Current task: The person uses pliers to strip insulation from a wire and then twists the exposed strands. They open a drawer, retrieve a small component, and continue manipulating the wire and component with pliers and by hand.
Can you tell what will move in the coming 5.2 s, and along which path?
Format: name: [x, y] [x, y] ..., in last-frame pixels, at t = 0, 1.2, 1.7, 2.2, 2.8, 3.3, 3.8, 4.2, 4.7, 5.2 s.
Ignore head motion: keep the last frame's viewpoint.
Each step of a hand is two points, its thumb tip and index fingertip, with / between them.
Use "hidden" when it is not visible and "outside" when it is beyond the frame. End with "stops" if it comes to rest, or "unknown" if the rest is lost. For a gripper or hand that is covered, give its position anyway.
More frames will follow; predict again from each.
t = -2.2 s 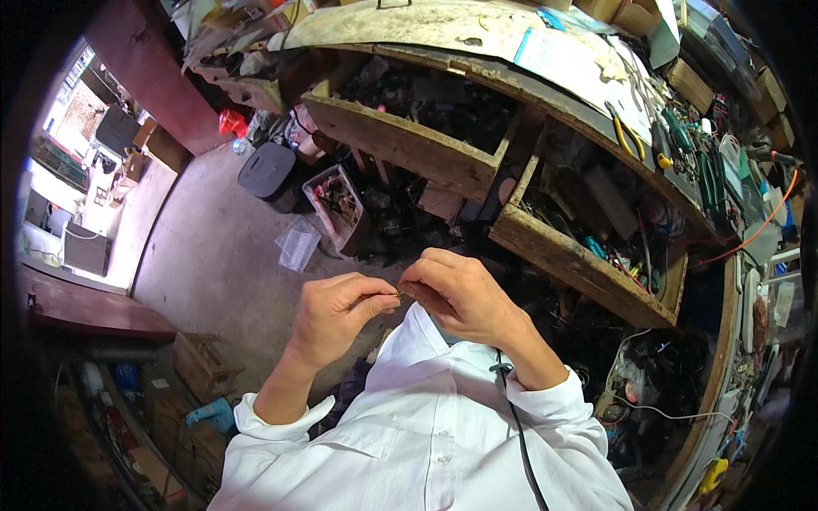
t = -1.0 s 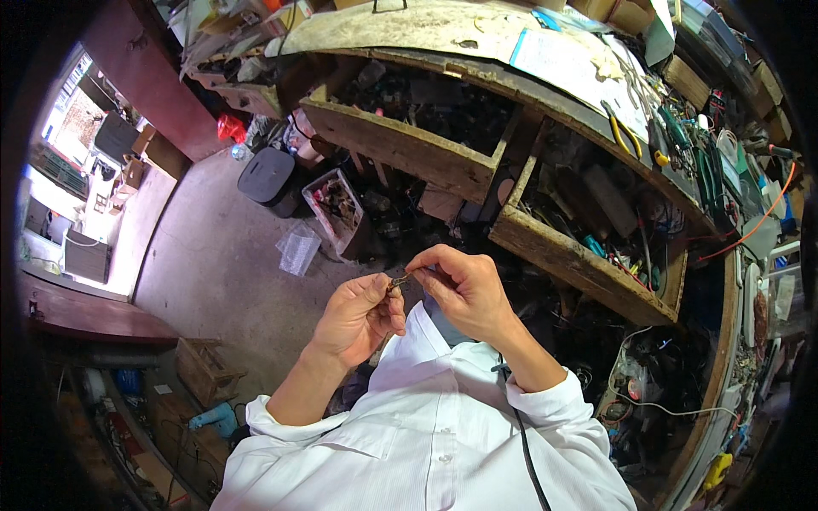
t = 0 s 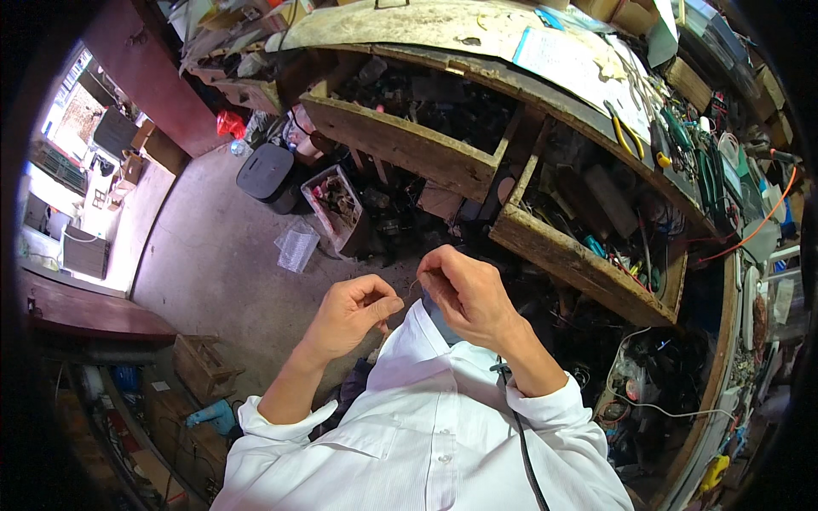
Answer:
small dark coil core: hidden [398, 293] [401, 291] [404, 301] [404, 284] [394, 272] [384, 276] [387, 289] [396, 271] [388, 278]
left hand: [398, 303]/[397, 306] [387, 288]/[394, 302] [384, 281]/[403, 295] [397, 301]/[399, 293] [393, 285]/[404, 280] [390, 279]/[391, 269] [381, 284]/[382, 273] [382, 293]/[382, 281] [390, 278]/[387, 268] [385, 283]/[382, 274]
right hand: [424, 283]/[426, 270] [422, 298]/[418, 287] [416, 293]/[420, 286] [419, 303]/[417, 293] [422, 288]/[423, 276] [416, 294]/[415, 284] [417, 296]/[417, 287] [435, 270]/[436, 265] [406, 294]/[413, 287] [417, 294]/[413, 285]

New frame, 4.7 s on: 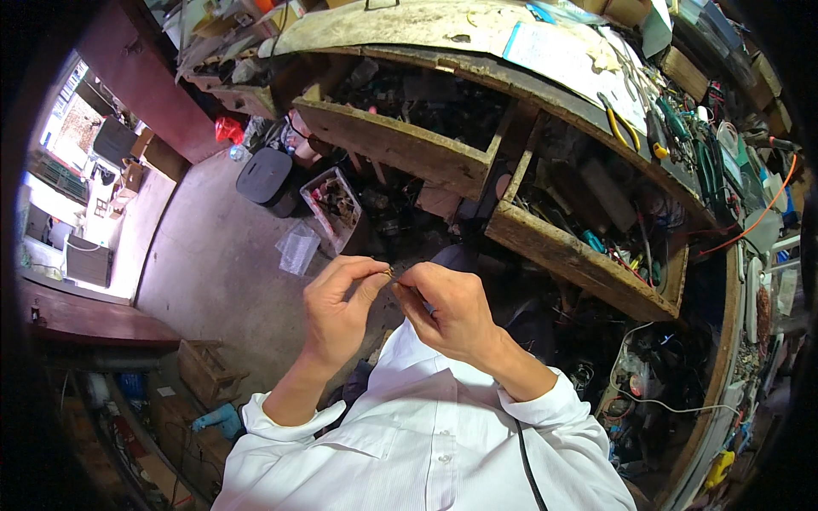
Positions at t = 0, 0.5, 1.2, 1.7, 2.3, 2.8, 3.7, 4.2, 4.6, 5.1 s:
small dark coil core: [390, 271] [383, 278] [391, 296] [386, 277] [382, 275] [386, 274] [386, 277] [398, 291] [401, 284] [379, 265]
left hand: [385, 278]/[381, 268] [379, 284]/[376, 274] [383, 301]/[382, 293] [378, 284]/[377, 272] [377, 282]/[375, 271] [380, 280]/[376, 270] [376, 282]/[376, 273] [389, 296]/[391, 287] [392, 288]/[395, 279] [373, 271]/[373, 261]
right hand: [400, 294]/[407, 287] [411, 294]/[407, 284] [422, 263]/[424, 263] [395, 289]/[402, 285] [404, 300]/[402, 292] [401, 302]/[404, 294] [415, 294]/[412, 281] [407, 280]/[413, 272] [410, 276]/[416, 269] [411, 311]/[413, 303]

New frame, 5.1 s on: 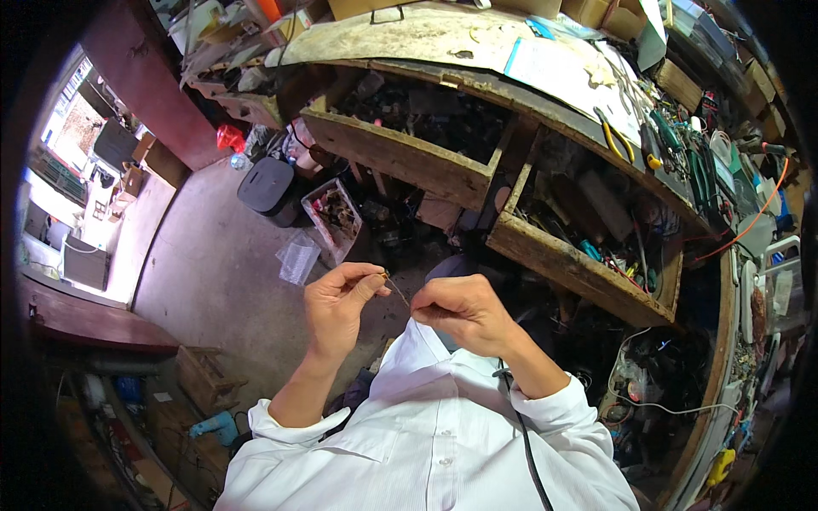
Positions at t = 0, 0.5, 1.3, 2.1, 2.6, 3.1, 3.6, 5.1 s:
small dark coil core: [385, 273] [404, 284] [400, 281] [399, 277] [396, 276] [417, 280] [418, 275] [399, 293]
thin copper wire: [399, 293] [406, 285] [405, 285] [409, 289] [412, 293] [426, 284] [422, 277] [409, 304]
left hand: [380, 279]/[379, 269] [398, 292]/[398, 281] [393, 288]/[393, 272] [394, 288]/[393, 275] [389, 284]/[390, 269] [407, 290]/[410, 277] [411, 286]/[409, 275] [394, 300]/[393, 286]
right hand: [417, 317]/[418, 310] [419, 303]/[415, 278] [421, 295]/[418, 288] [427, 303]/[426, 293] [427, 312]/[429, 305] [439, 289]/[443, 278] [428, 289]/[431, 282] [434, 294]/[433, 290]

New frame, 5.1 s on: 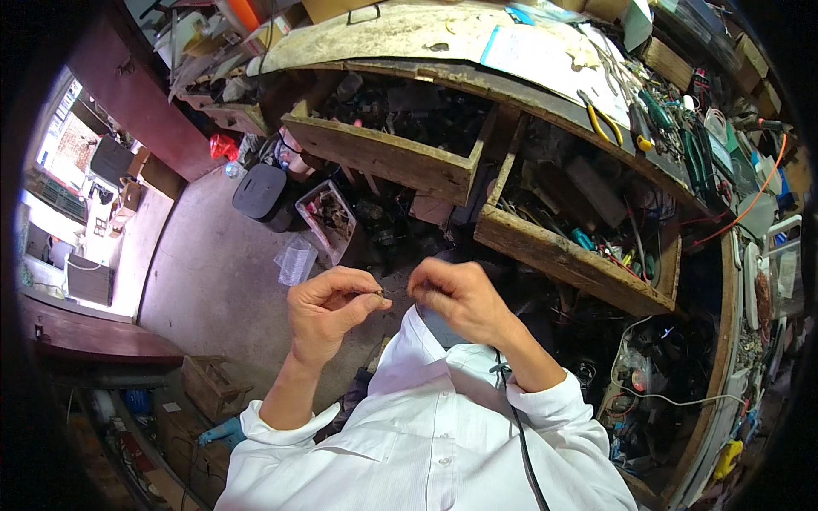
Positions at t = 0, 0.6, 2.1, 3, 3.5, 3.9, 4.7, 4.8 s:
thin copper wire: [392, 304] [395, 286] [393, 296] [404, 275] [419, 270] [426, 275] [474, 323] [481, 324]
left hand: [376, 301]/[374, 287] [382, 295]/[383, 286] [374, 291]/[374, 280] [372, 293]/[368, 268] [334, 232]/[326, 209] [406, 277]/[406, 271] [383, 304]/[382, 299] [390, 293]/[396, 279]
right hand: [417, 293]/[417, 288] [400, 293]/[405, 287] [411, 305]/[411, 298] [436, 275]/[438, 275] [442, 274]/[443, 272] [442, 280]/[447, 279] [488, 349]/[487, 332] [493, 332]/[493, 322]

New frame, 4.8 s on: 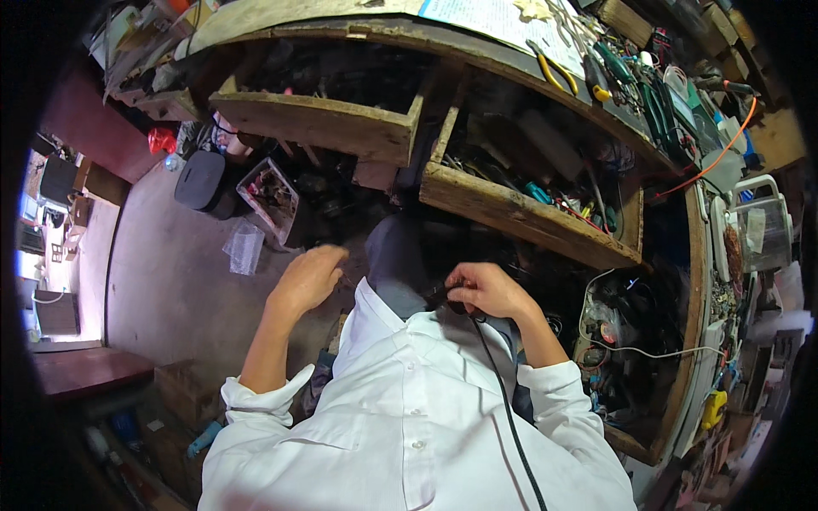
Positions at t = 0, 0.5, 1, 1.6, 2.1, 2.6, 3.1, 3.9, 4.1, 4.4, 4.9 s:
thin copper wire: [438, 290] [425, 232] [410, 220] [394, 226] [398, 210] [403, 217] [403, 222] [461, 291] [471, 298] hidden hidden
bundle of copper wire scrap: [732, 252] [732, 252] [732, 252] [732, 252] [732, 252] [727, 241] [746, 244] [629, 249] [548, 266] [524, 235] [491, 242]
left hand: [340, 268]/[343, 252] [450, 247]/[452, 235] [380, 225]/[392, 230] [343, 234]/[337, 254] [347, 216]/[339, 242] [351, 217]/[341, 242] [350, 222]/[342, 244] [494, 183]/[513, 218] [535, 212]/[541, 246] [490, 233]/[500, 235] [459, 236]/[474, 234]
right hand: [452, 297]/[450, 287] [414, 200]/[415, 192] [430, 208]/[431, 199] [451, 213]/[450, 203] [677, 201]/[680, 194] [728, 257]/[730, 251] [739, 255]/[749, 251] [619, 251]/[623, 217] [556, 262]/[546, 232] [608, 229]/[616, 192] [724, 269]/[725, 269]

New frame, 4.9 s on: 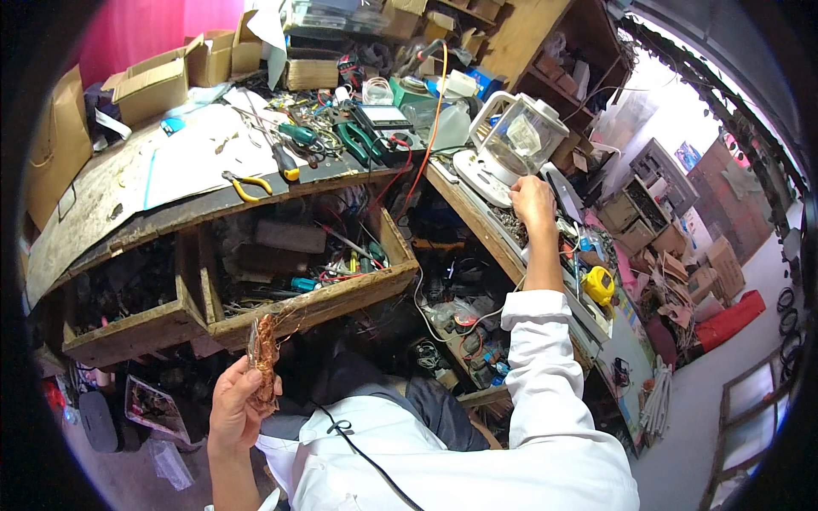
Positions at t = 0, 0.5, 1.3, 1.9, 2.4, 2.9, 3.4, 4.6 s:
bundle of copper wire scrap: [263, 362] [252, 364] [245, 379] [242, 371] [239, 367] [249, 359] [263, 388] [224, 370]
left hand: [253, 367]/[269, 355] [246, 369]/[260, 356] [249, 349]/[278, 357] [263, 358]/[277, 364] [245, 358]/[263, 364] [266, 364]/[271, 374] [282, 398]/[286, 393] [248, 370]/[253, 365]
right hand: [511, 194]/[514, 192] [510, 187]/[512, 188] [291, 343]/[288, 337] [282, 335]/[281, 325] [294, 351]/[284, 329] [297, 388]/[303, 371] [255, 365]/[273, 368] [271, 362]/[256, 343]

